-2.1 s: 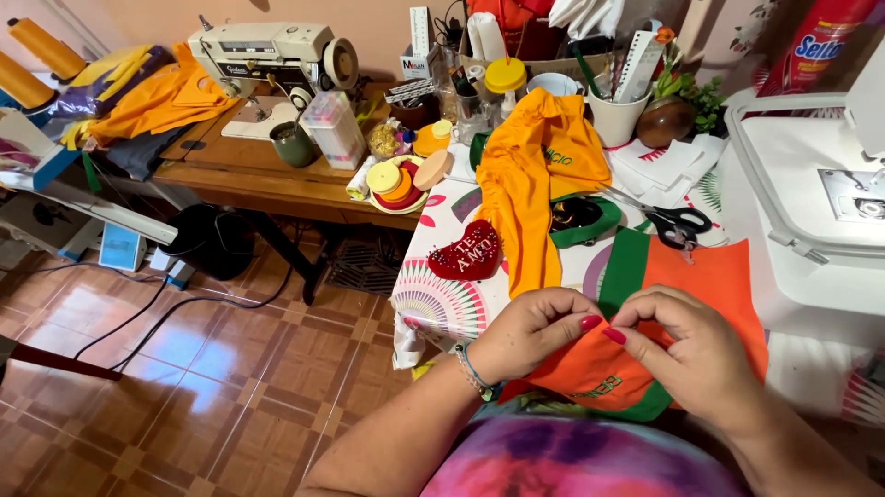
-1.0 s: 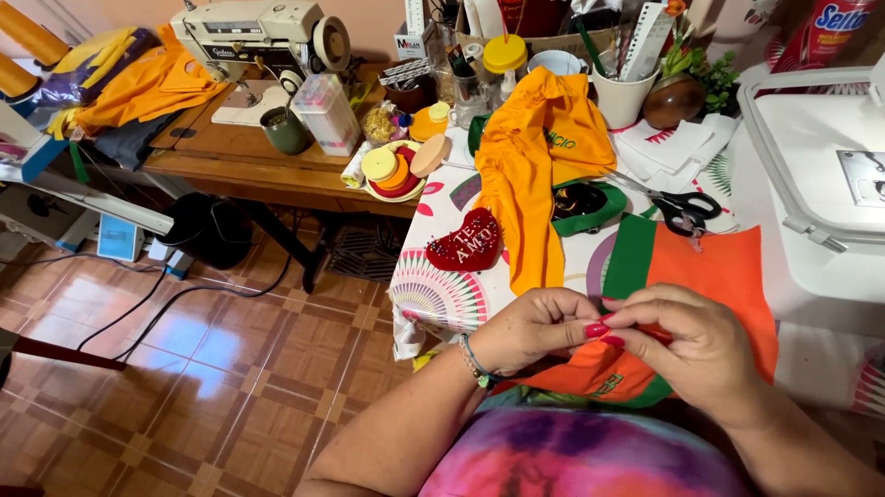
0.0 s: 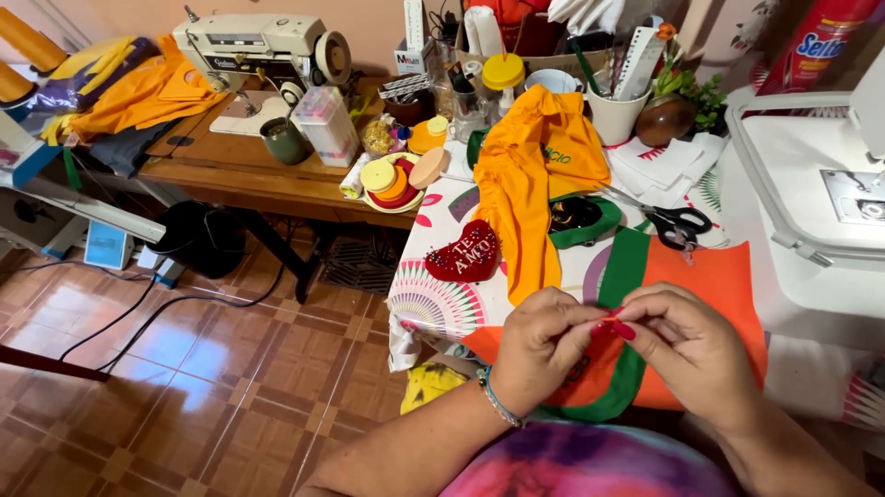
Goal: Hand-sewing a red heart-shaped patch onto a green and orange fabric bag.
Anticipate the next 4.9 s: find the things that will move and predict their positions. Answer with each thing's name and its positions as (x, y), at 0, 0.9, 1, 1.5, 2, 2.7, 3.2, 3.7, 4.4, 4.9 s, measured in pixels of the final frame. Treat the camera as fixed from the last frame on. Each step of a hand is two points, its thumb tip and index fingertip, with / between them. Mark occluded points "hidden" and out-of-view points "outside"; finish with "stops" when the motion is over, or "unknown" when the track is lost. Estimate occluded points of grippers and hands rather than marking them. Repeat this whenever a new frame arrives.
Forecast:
orange fabric bag with green trim, embroidered BENICIO: (595, 373) (567, 363) (567, 361) (572, 364) (576, 363) (570, 355) stops
small sewing pin: hidden hidden hidden hidden hidden (482, 209) (576, 275) (563, 278) (562, 275) hidden
left hand: (600, 326)/(604, 315) (566, 305)/(576, 301) (567, 306)/(578, 302) (580, 312)/(584, 310) (587, 323)/(596, 315) (570, 308)/(581, 299) (559, 290)/(566, 287) (553, 283)/(561, 282) (553, 281)/(561, 278) (550, 282)/(556, 288)
right hand: (627, 328)/(619, 320) (587, 316)/(583, 299) (588, 315)/(584, 300) (541, 249)/(527, 239) (462, 253)/(456, 249) (496, 209)/(495, 201) (588, 278)/(584, 270) (575, 280)/(576, 276) (573, 276)/(576, 273) (563, 282)/(566, 281)

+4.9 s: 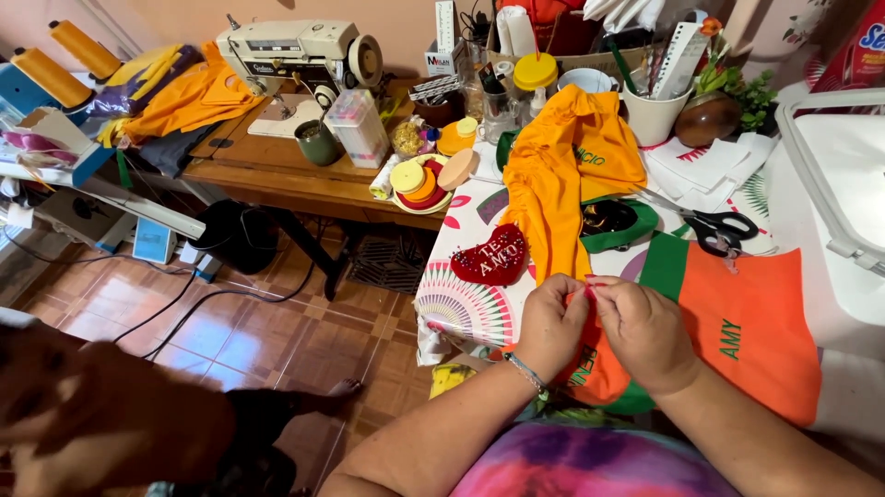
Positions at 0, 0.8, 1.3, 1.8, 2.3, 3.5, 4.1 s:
left hand: (580, 290)/(586, 297) (582, 287)/(589, 291) (581, 288)/(587, 289) (607, 308)/(601, 315) (610, 322)/(590, 333) (599, 301)/(607, 292) (603, 297)/(612, 290)
right hand: (594, 291)/(597, 290) (595, 288)/(596, 291) (595, 291)/(594, 292) (515, 264)/(515, 259) (481, 258)/(485, 255) (605, 232)/(602, 225) (626, 284)/(625, 279)

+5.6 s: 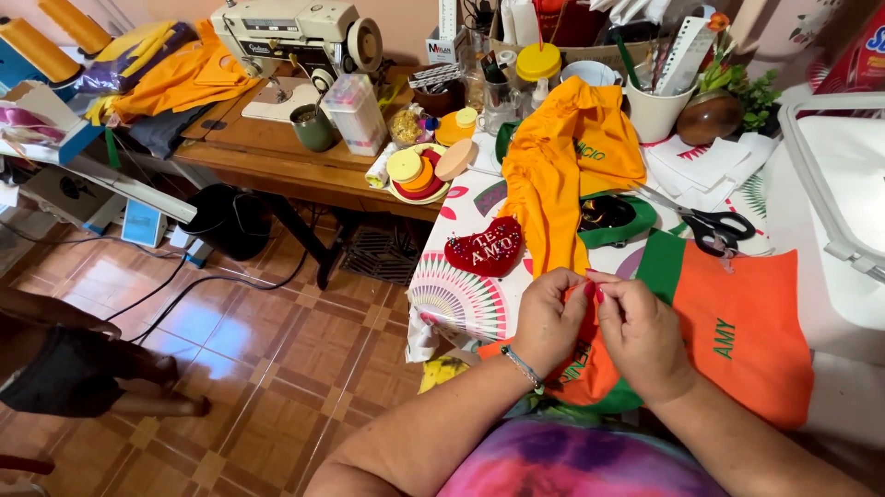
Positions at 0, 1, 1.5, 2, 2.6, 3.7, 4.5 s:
orange fabric bag with green trim, embroidered BENICIO: (586, 364) (597, 351) (597, 351) (598, 352) (605, 350) (608, 356) (611, 361)
small sewing pin: hidden (609, 273) (604, 276) (601, 284) (610, 277) (604, 306) hidden
left hand: (584, 285)/(589, 289) (596, 291)/(606, 288) (589, 294)/(605, 291) (586, 298)/(603, 295) (584, 292)/(604, 284) (592, 305)/(591, 309) (598, 308)/(597, 313)
right hand: (604, 294)/(602, 288) (616, 274)/(617, 267) (614, 283)/(614, 268) (619, 286)/(609, 274) (628, 272)/(612, 256) (615, 308)/(614, 295) (628, 303)/(623, 309)

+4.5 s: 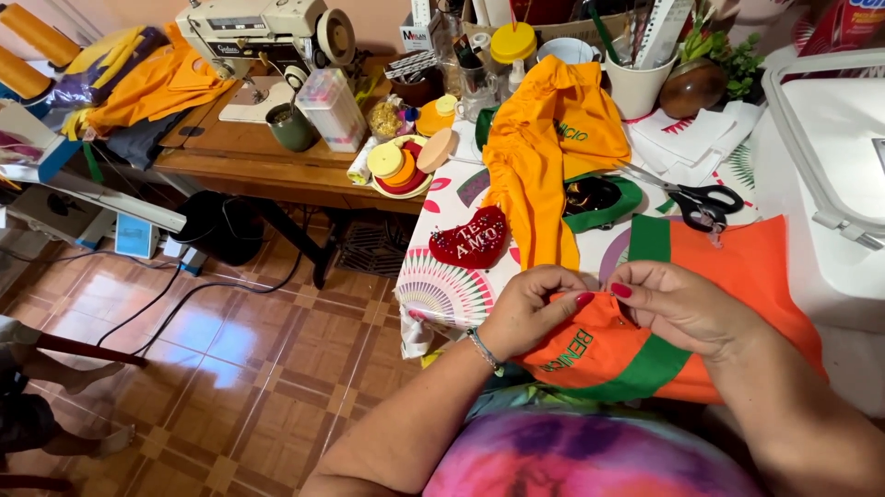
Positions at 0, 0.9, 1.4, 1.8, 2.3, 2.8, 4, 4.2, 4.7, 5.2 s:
orange fabric bag with green trim, embroidered BENICIO: (600, 348) (599, 346) (603, 341) (604, 335) (600, 331) (600, 321) (575, 345) (587, 345) (591, 338) (585, 337)
left hand: (584, 295)/(584, 300) (585, 297)/(587, 302) (580, 300)/(580, 277) (568, 303)/(562, 277) (559, 292)/(557, 280) (559, 277)/(555, 291) (546, 281)/(547, 274) (570, 289)/(569, 288) (564, 288)/(570, 286) (560, 282)/(563, 294)
right hand: (616, 287)/(611, 293) (610, 296)/(598, 292) (619, 282)/(615, 283) (636, 271)/(637, 266) (644, 254)/(643, 256) (632, 230)/(632, 230) (448, 248)/(449, 243) (500, 216)/(501, 209) (597, 270)/(596, 271) (597, 277)/(596, 275)

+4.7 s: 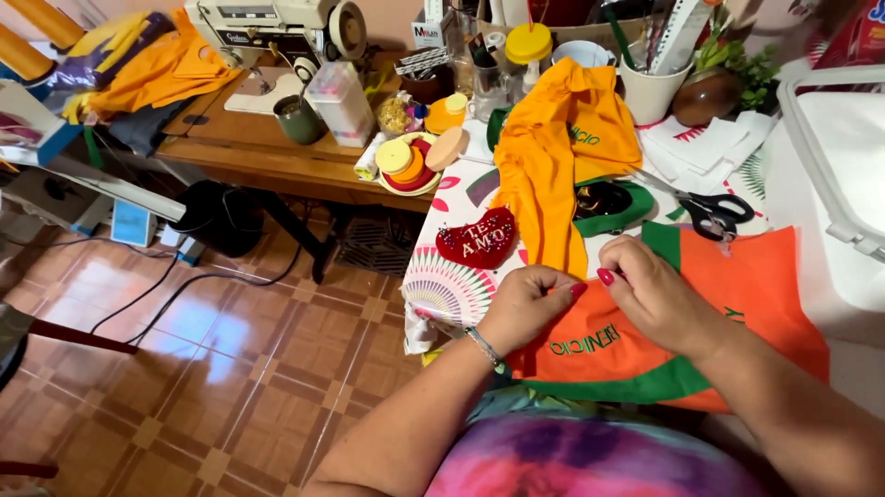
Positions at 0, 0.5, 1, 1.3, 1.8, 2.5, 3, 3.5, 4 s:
left hand: (574, 291)/(579, 290) (571, 285)/(574, 297) (568, 285)/(570, 297) (572, 280)/(560, 305) (577, 286)/(566, 300) (572, 283)/(563, 297) (573, 286)/(574, 295) (570, 295)/(587, 298) (563, 298)/(574, 293)
right hand: (608, 274)/(607, 275) (609, 281)/(607, 279) (597, 285)/(600, 288) (600, 289)/(593, 284) (590, 287)/(607, 297) (597, 288)/(593, 283) (604, 288)/(599, 284) (609, 294)/(602, 291) (609, 294)/(601, 272)

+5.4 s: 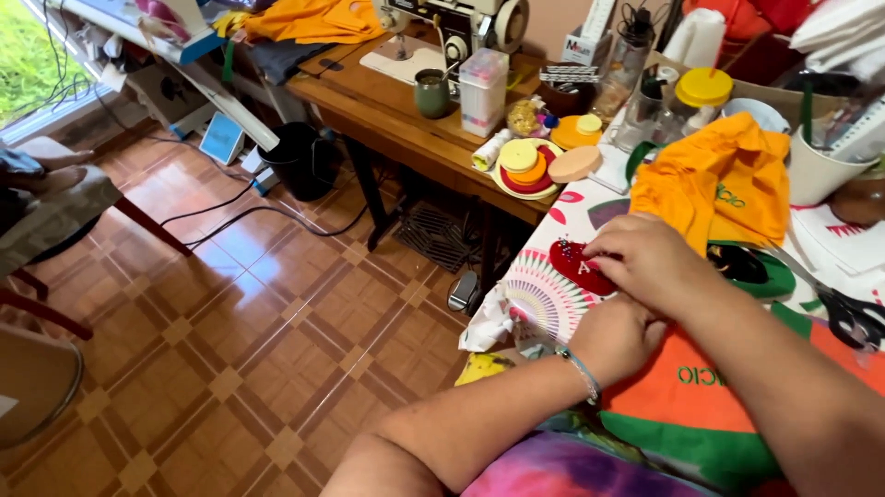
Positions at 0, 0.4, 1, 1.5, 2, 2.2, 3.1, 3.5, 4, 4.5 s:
small sewing pin: hidden hidden hidden (700, 314) (695, 321) (689, 322) (688, 325) (684, 325) stops
left hand: (663, 326)/(659, 327) (657, 325)/(652, 333) (662, 321)/(658, 323) (659, 318)/(665, 321) (654, 313)/(651, 329) (652, 312)/(647, 330) (665, 312)/(630, 328) (666, 313)/(630, 329) (664, 325)/(669, 322) (663, 327)/(677, 336)
right hand: (593, 261)/(587, 255) (574, 265)/(565, 261) (583, 244)/(578, 238) (718, 311)/(712, 310) (713, 320)/(707, 316) (711, 323)/(707, 319) (711, 332)/(708, 325) (698, 332)/(701, 325) (696, 335)/(695, 328) (701, 335)/(702, 336)

